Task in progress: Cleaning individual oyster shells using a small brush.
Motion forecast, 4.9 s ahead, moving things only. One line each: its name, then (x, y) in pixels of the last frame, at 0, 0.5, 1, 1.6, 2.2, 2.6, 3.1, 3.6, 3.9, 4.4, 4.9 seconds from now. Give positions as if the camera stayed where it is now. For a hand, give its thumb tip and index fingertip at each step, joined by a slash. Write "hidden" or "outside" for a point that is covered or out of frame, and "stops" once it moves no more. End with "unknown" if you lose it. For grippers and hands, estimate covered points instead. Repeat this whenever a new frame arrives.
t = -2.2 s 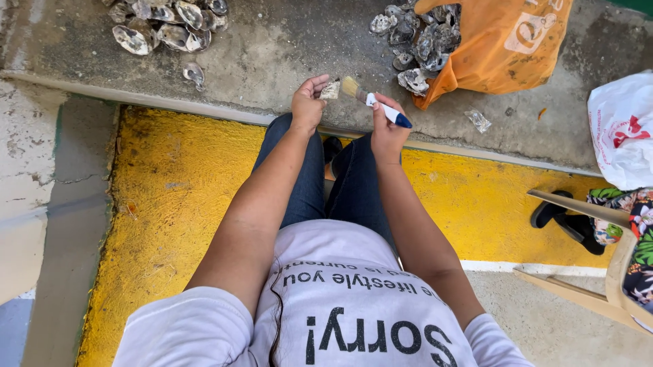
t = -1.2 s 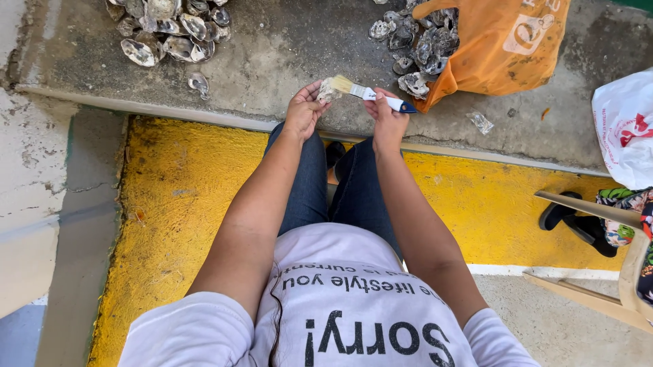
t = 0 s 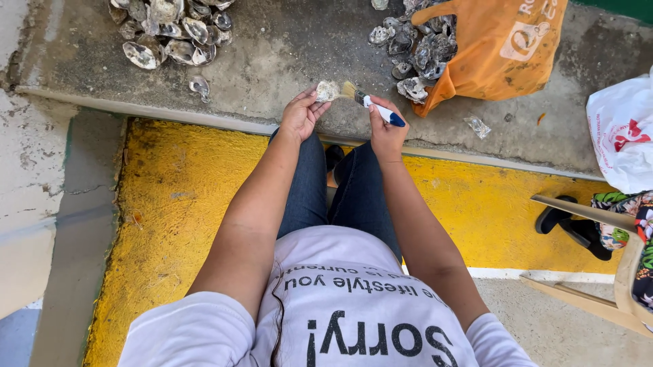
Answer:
small brush with white and blue handle: (371, 104) (354, 106) (360, 97) (373, 93) (362, 104) (362, 106) (380, 93) (375, 94) (373, 95) (365, 93) (363, 97)
left hand: (313, 94)/(318, 85) (328, 107)/(322, 83) (329, 113)/(326, 83) (325, 105)/(325, 85) (316, 98)/(319, 87) (314, 99)/(317, 86) (317, 106)/(319, 82) (317, 104)/(319, 82) (317, 103)/(318, 83) (329, 108)/(322, 83) (328, 110)/(321, 85)
right hand: (369, 107)/(369, 99) (355, 107)/(355, 98) (358, 98)/(357, 91) (380, 89)/(377, 86) (364, 107)/(365, 98) (362, 109)/(363, 102) (382, 90)/(380, 86) (381, 91)/(379, 88) (378, 94)/(377, 89) (363, 97)/(363, 88) (358, 100)/(359, 93)

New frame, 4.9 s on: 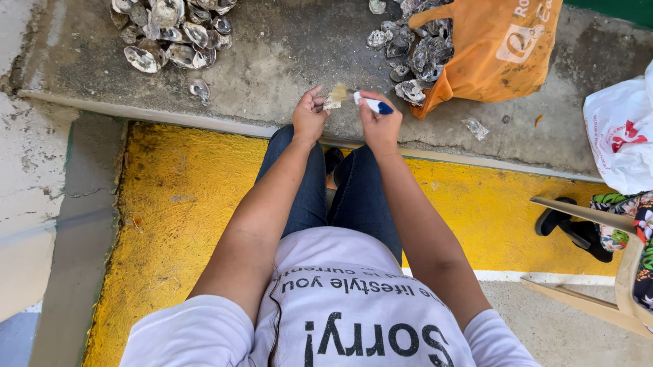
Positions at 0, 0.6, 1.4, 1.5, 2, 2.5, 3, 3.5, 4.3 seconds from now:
small brush with white and blue handle: (362, 99) (382, 94) (366, 101) (362, 102) (382, 100) (372, 95) (350, 104) (355, 98) (352, 105)
cream oyster shell with dark inside: (333, 102) (331, 97) (325, 93) (325, 93) (323, 92) (326, 86) stops
left hand: (328, 112)/(321, 87) (324, 109)/(324, 90) (313, 95)/(316, 87) stops
right hand: (358, 102)/(358, 96) (381, 92)/(381, 88) (360, 104)/(360, 96) (360, 105)/(361, 97) (376, 101)/(377, 94) (368, 97)/(368, 90) (352, 106)/(353, 95) (350, 104)/(352, 96) (348, 109)/(348, 100)

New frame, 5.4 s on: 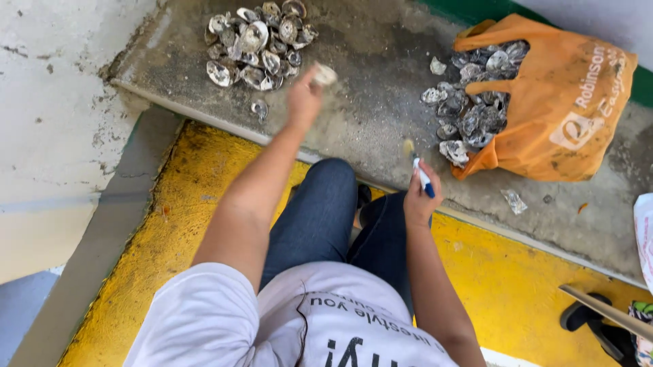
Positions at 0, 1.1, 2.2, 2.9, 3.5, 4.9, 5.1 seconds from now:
small brush with white and blue handle: (418, 168) (403, 144) (404, 174) (399, 181) (400, 180) (402, 168) (412, 171)
cream oyster shell with dark inside: (323, 75) (261, 38) stops
small white oyster shell: (438, 66) (434, 72) (375, 148) (369, 155) (371, 153) (373, 145) (374, 145)
left hand: (319, 86)/(317, 65) (429, 67)/(435, 62) (372, 150)/(377, 137) (366, 157)/(372, 145) (365, 157)/(372, 145) (362, 140)/(367, 143) (365, 142)/(369, 145)
right hand: (417, 171)/(421, 164) (400, 144)/(403, 137) (406, 177)/(409, 169) (398, 185)/(400, 178) (403, 184)/(406, 176) (400, 175)/(402, 168) (411, 175)/(414, 169)

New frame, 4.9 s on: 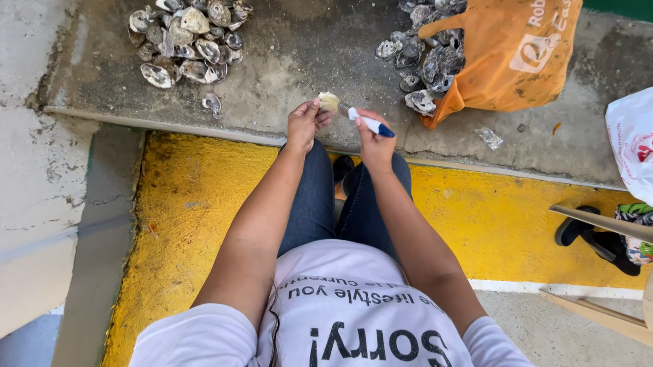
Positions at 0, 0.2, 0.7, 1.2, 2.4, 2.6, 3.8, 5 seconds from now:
right hand: (356, 124)/(357, 116) (365, 120)/(367, 113) (345, 131)/(347, 124) (361, 124)/(362, 118) (359, 123)/(362, 115) (345, 132)/(347, 123) (350, 131)/(351, 123) (358, 125)/(360, 118)

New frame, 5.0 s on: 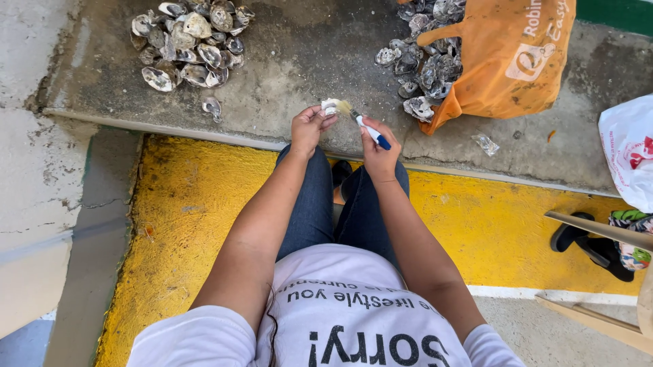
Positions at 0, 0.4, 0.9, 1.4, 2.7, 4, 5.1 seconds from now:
small brush with white and blue handle: (363, 124) (362, 124) (360, 125) (352, 129) (357, 135) (358, 129) (374, 100)
small white oyster shell: (331, 107) (329, 108) (329, 110) (330, 108) (329, 117) (233, 14) (209, 9)
gray and white pointed oyster shell: (388, 55) (388, 55) (388, 55) (388, 55) (388, 55) (388, 55) (311, 86)
left hand: (323, 111)/(329, 108) (322, 113)/(326, 109) (321, 115)/(325, 112) (322, 113)/(327, 109) (323, 123)/(323, 107) (252, 35)/(262, 26) (302, 91)/(312, 85)
right hand: (360, 128)/(362, 121) (358, 129)/(361, 121) (359, 129)/(362, 122) (348, 136)/(349, 128) (362, 137)/(364, 130) (357, 131)/(359, 126) (381, 104)/(382, 96)

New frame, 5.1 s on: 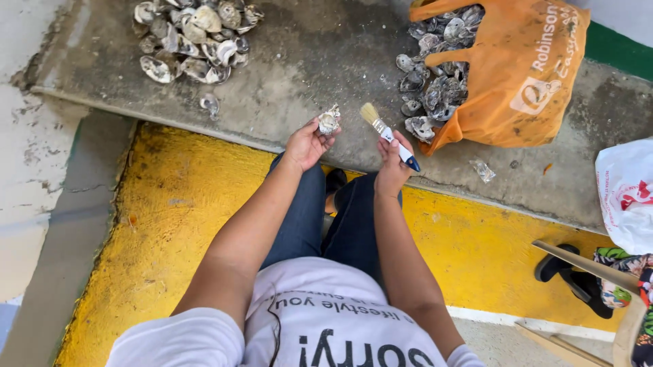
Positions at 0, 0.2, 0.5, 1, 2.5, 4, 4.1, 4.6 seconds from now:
small brush with white and blue handle: (389, 137) (382, 148) (362, 159) (359, 160) (366, 152) (357, 159) (363, 156) (373, 155)
gray and white pointed oyster shell: (329, 120) (331, 135) (332, 138) (332, 141) (329, 138) (333, 136) (332, 136) (329, 142)
left hand: (317, 119)/(327, 113) (322, 135)/(328, 121) (326, 139)/(331, 121) (325, 139)/(331, 123) (316, 132)/(330, 133) (324, 135)/(328, 123) (325, 136)/(328, 123) (339, 150)/(330, 124)
right hand: (396, 142)/(397, 134) (385, 156)/(390, 147) (363, 164)/(364, 158) (361, 166)/(362, 157) (364, 158)/(366, 151) (359, 162)/(362, 153) (359, 161)/(361, 153) (374, 158)/(377, 150)

